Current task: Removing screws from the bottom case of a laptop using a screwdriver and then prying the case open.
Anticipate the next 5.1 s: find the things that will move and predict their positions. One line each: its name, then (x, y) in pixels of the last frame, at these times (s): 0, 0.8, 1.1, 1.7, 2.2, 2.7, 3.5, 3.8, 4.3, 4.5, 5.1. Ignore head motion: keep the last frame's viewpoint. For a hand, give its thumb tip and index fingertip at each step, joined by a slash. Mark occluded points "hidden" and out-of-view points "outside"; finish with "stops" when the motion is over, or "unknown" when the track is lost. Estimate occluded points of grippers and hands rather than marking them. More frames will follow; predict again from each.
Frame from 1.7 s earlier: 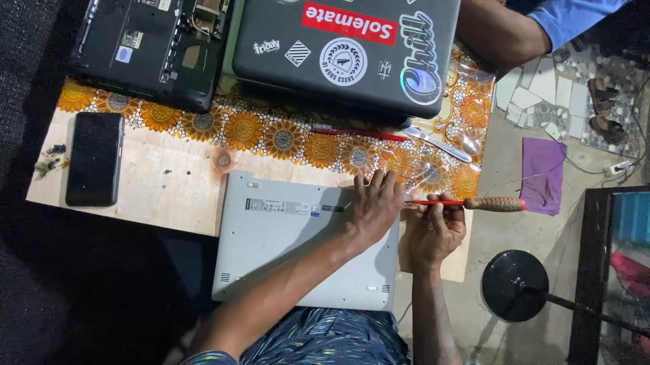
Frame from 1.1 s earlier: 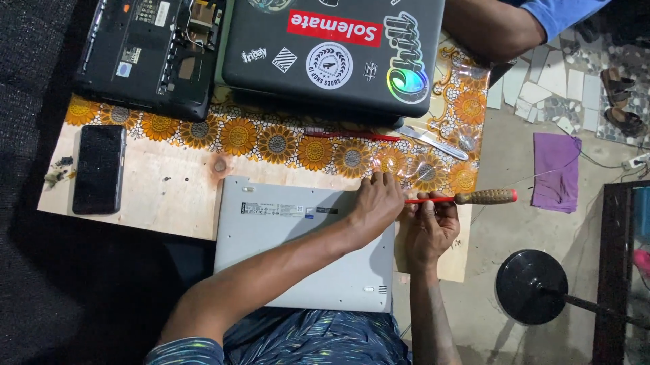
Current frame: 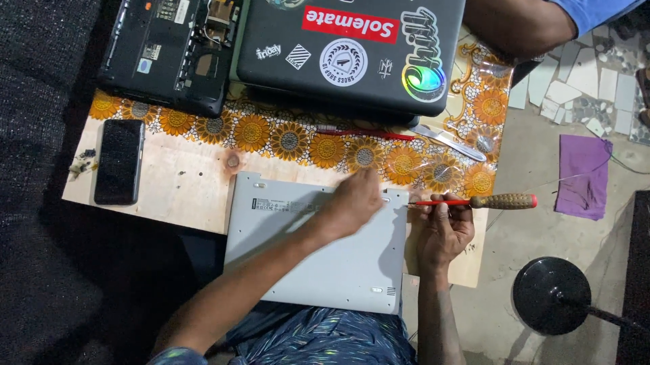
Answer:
red screwdriver with wrapped handle: (474, 202) (472, 204) (470, 203) (462, 202) (463, 202) (427, 261) (372, 322) (351, 336) (342, 335) (342, 328) (467, 290)
small dark screw: hidden hidden hidden hidden hidden hidden (282, 292) (283, 302) (281, 299) (285, 294) (378, 251)
left hand: (372, 195)/(370, 196) (162, 184)/(164, 174) (155, 176)/(153, 172) (160, 180)/(162, 172) (172, 189)/(173, 189) (247, 253)/(256, 254) (280, 301)/(280, 287) (280, 315)/(276, 292) (280, 310)/(273, 292) (284, 302)/(278, 288) (351, 260)/(350, 245)
right hand: (443, 202)/(448, 197) (443, 203)/(449, 198) (436, 200)/(446, 200) (438, 202)/(447, 199) (440, 202)/(453, 195) (390, 265)/(398, 252) (341, 315)/(356, 308) (341, 343)/(349, 321) (335, 330)/(335, 320) (337, 332)/(336, 317) (423, 276)/(438, 272)

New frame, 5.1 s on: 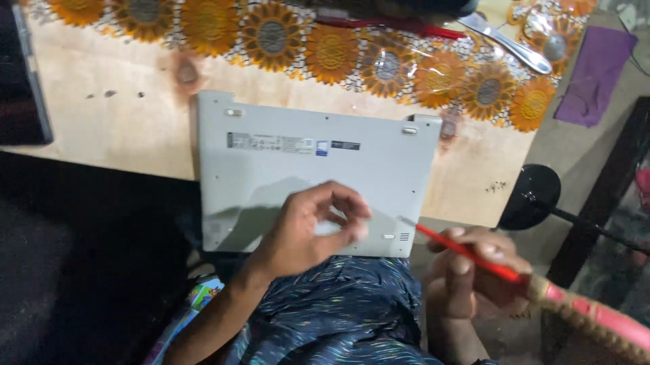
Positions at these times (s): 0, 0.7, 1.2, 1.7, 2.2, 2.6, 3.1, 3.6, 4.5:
light grey laptop: (315, 177) (308, 183) (307, 179) (303, 182) (303, 183) (303, 177) (303, 172) (307, 174) (308, 174)
red screwdriver with wrapped handle: (530, 287) (509, 175) (503, 166) (486, 167) (492, 121) (497, 118) (489, 114) (483, 147) (466, 149)
small dark screw: (402, 218) (437, 122) (429, 121) hidden hidden hidden hidden hidden hidden
left hand: (365, 231)/(364, 212) (418, 107)/(423, 110) (406, 106)/(420, 103) (433, 104)/(424, 104) (409, 109)/(414, 101) (408, 108)/(412, 107) (432, 128)/(433, 119) (443, 130)/(432, 132) (402, 136)/(430, 110)
right hand: (465, 258)/(487, 254) (465, 146)/(477, 146) (456, 149)/(470, 142) (448, 142)/(458, 141) (450, 120)/(486, 114) (451, 107)/(457, 112) (431, 112)/(448, 119) (535, 212)/(560, 186) (517, 184)/(539, 178)

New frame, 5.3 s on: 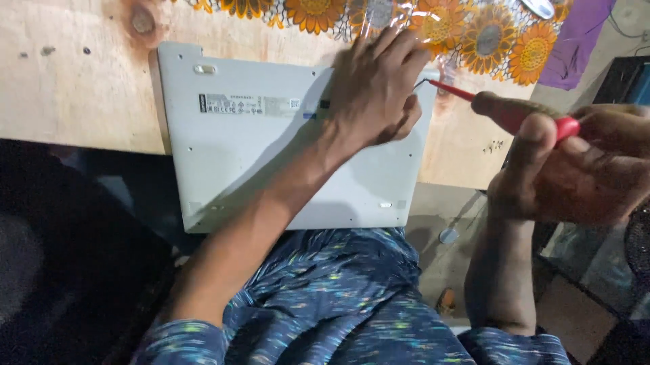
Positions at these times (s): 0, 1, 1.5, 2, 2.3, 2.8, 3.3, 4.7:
light grey laptop: (299, 145) (295, 169) (296, 174) (294, 178) (293, 175) (286, 183) (273, 205) (272, 212)
red screwdriver with wrapped handle: (491, 105) (456, 254) (445, 270) (436, 283) (452, 278) (482, 289) (481, 304) (450, 327)
left hand: (405, 91)/(415, 62) (433, 157)/(425, 132) (453, 175)/(439, 170) (452, 176)/(443, 171) (446, 170)/(441, 165) (446, 187)/(436, 183) (440, 201)/(439, 196) (438, 211)/(434, 210)
right hand: (547, 123)/(572, 152) (479, 314)/(463, 307) unknown

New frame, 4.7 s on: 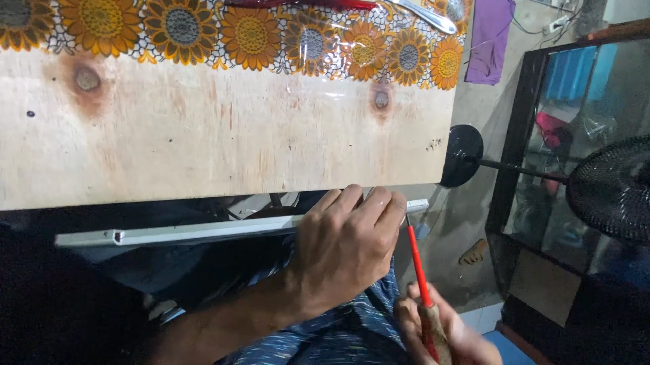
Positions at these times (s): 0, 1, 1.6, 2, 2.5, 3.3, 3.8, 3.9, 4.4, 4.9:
light grey laptop: (244, 233) (254, 200) (259, 182) (255, 154) (251, 154) (250, 155) (256, 156) stops
red screwdriver with wrapped handle: (427, 306) (446, 260) (385, 218) (403, 211) (388, 213) (426, 139) (432, 114) (431, 113) (430, 112) (436, 113)
left hand: (393, 202)/(390, 202) (391, 177)/(386, 167) (367, 126)/(351, 120) (354, 89)/(342, 82) (351, 94)/(351, 77) (357, 96)/(362, 73) (357, 80)/(362, 78) (360, 80)/(362, 80) (355, 73)/(350, 78) (354, 72)/(355, 73)
right hand: (435, 316)/(409, 294) (437, 256)/(450, 247) (360, 224)/(370, 224) (364, 216)/(382, 224) (354, 221)/(373, 228) (433, 163)/(458, 146) (440, 132)/(452, 134) (439, 127)/(451, 133) (442, 129)/(451, 129) (445, 130)/(453, 130)

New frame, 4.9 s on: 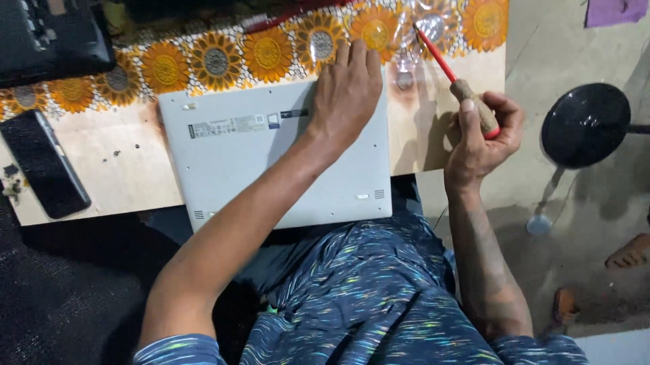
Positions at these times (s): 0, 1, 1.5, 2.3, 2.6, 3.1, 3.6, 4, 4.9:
red screwdriver with wrapped handle: (459, 86) (455, 90) (449, 85) (443, 86) (446, 87) (466, 94) (400, 241) (393, 244) (372, 213)
small dark screw: hidden hidden hidden hidden hidden hidden (246, 213) (247, 220) (227, 223)
left hand: (363, 64)/(365, 65) (157, 155)/(145, 158) (103, 173)/(98, 168) (102, 162)/(95, 149) (107, 157)/(103, 154) (106, 173)/(116, 169) (235, 212)/(245, 209) (235, 220)/(247, 219) (220, 225)/(231, 217)
right hand: (471, 104)/(486, 101) (463, 100)/(475, 108) (453, 101)/(448, 86) (445, 110)/(442, 84) (453, 103)/(445, 89) (474, 117)/(475, 114) (437, 240)/(469, 232) (433, 244)/(411, 223) (405, 230)/(419, 192)

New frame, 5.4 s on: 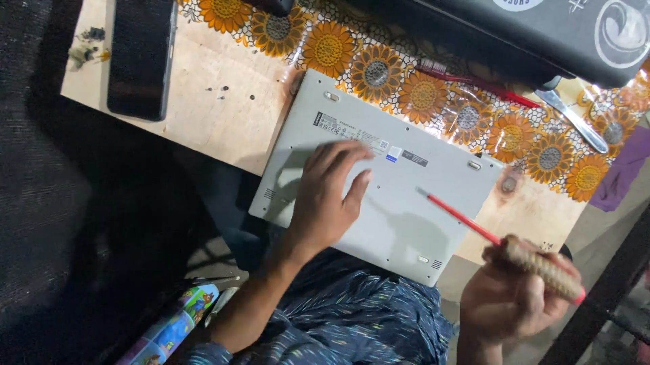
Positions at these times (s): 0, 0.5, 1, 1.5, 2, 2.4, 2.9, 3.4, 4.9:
red screwdriver with wrapped handle: (505, 246) (490, 178) (470, 156) (464, 150) (460, 142) (460, 145) (462, 147) (462, 149) (544, 291)
small dark screw: (418, 190) (418, 134) (403, 118) (400, 115) (396, 115) (397, 117) (396, 118) hidden hidden
left hand: (370, 171)/(373, 157) (397, 140)/(396, 115) (395, 133)/(396, 111) (394, 136)/(396, 111) (395, 141)/(396, 114) (394, 142)/(396, 114) (393, 142)/(396, 115) (397, 129)/(396, 127) (404, 194)/(412, 193)
right hand: (529, 277)/(551, 259) (515, 198)/(542, 193) (489, 172)/(523, 169) (478, 167)/(519, 158) (473, 158)/(526, 143) (472, 161)/(528, 148) (478, 162)/(533, 148) (482, 161)/(536, 149) (564, 304)/(615, 311)

